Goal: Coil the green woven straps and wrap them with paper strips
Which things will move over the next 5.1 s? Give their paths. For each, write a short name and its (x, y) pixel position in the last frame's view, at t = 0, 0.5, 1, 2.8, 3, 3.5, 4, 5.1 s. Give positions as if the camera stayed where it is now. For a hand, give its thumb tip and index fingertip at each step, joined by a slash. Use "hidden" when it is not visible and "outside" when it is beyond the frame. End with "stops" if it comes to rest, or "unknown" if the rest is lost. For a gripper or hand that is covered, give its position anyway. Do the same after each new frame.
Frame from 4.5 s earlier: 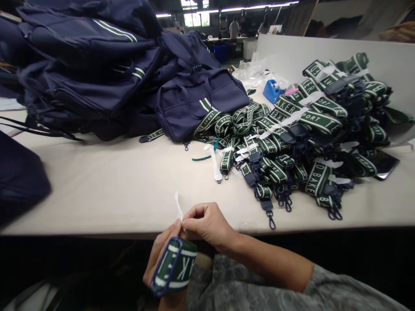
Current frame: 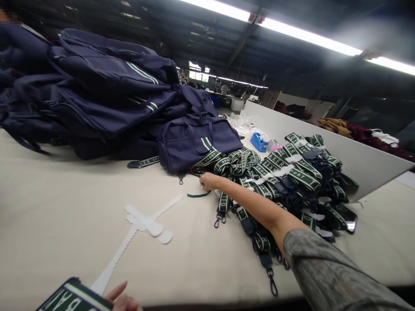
green woven lettered strap: hidden hidden (132, 284) outside outside outside outside hidden
white paper strip: (204, 183) (206, 169) (225, 273) (197, 308) outside (184, 302) (178, 310) hidden
white paper strip: hidden hidden hidden hidden hidden hidden (214, 262) (197, 215)
right hand: (204, 189)/(204, 188) (207, 159)/(208, 161) (224, 221)/(219, 219) (198, 299)/(199, 305) (195, 299)/(197, 303) (189, 302)/(189, 309) (229, 258)/(229, 260) unknown

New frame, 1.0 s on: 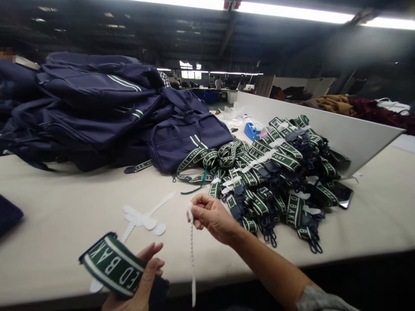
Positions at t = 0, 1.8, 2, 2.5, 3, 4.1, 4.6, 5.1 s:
green woven lettered strap: (118, 267) outside (127, 308) (126, 299) (118, 310) hidden hidden outside
white paper strip: (193, 251) (176, 282) (181, 285) (167, 279) (167, 288) hidden hidden (171, 273)
white paper strip: hidden hidden hidden hidden (188, 243) (180, 207) stops
left hand: (155, 254)/(151, 248) (174, 282)/(170, 277) (172, 280)/(168, 275) (165, 281)/(159, 278) (144, 280)/(137, 288) unknown
right hand: (190, 207)/(194, 207) (174, 275)/(177, 279) (170, 274)/(175, 278) (168, 278)/(169, 284) (202, 240)/(204, 241) unknown

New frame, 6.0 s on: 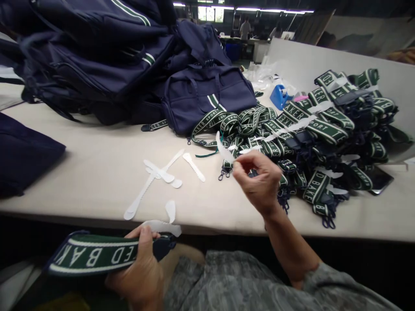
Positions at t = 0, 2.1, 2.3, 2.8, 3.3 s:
green woven lettered strap: (104, 254) hidden (137, 242) (162, 228) (161, 227)
white paper strip: (162, 227) (181, 210) (179, 216) (187, 217) (188, 210)
white paper strip: (224, 149) (196, 152) stops
right hand: (236, 164)/(233, 166) (171, 221)/(176, 221) (173, 217)/(181, 221) (186, 221)/(188, 221) (191, 210)/(194, 221)

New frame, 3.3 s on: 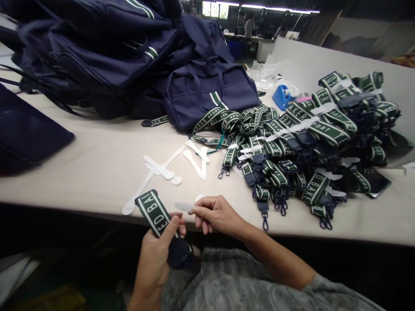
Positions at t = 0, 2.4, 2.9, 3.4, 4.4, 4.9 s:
green woven lettered strap: (161, 223) (195, 210) (194, 214) (192, 209) (184, 212) (198, 212)
white paper strip: (188, 206) (219, 204) (210, 212) (213, 206) (188, 218) (181, 220)
right hand: (192, 207)/(194, 218) (195, 210)/(193, 208) (191, 208)/(187, 214) (200, 206)/(187, 208) (190, 221)/(190, 216) (184, 236)/(180, 238)

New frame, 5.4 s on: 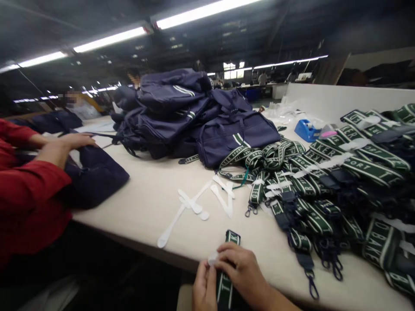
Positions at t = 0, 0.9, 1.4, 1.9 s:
green woven lettered strap: (227, 270) (226, 260) (224, 260) (224, 248)
white paper strip: (213, 259) (214, 247) stops
left hand: (216, 260)/(219, 261) (210, 247)/(213, 247) (211, 252)/(216, 246) (209, 244)/(212, 247)
right hand: (217, 259)/(214, 264) (216, 246)/(221, 250) (221, 246)/(220, 249) (220, 247)/(215, 249)

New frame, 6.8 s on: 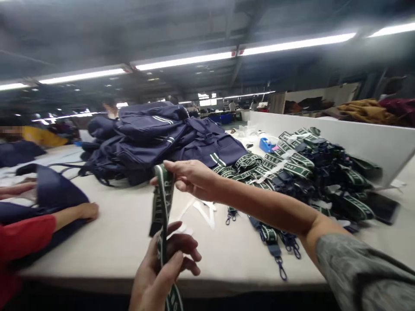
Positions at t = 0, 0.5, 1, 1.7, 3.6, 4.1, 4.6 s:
green woven lettered strap: (163, 216) (158, 253) (151, 268) outside (138, 284) (157, 285) (163, 293)
right hand: (158, 163)/(160, 176) (174, 190)/(173, 194) (158, 234)/(152, 225) outside (187, 281)/(190, 291) (199, 264)/(199, 280) (202, 266)/(199, 269)

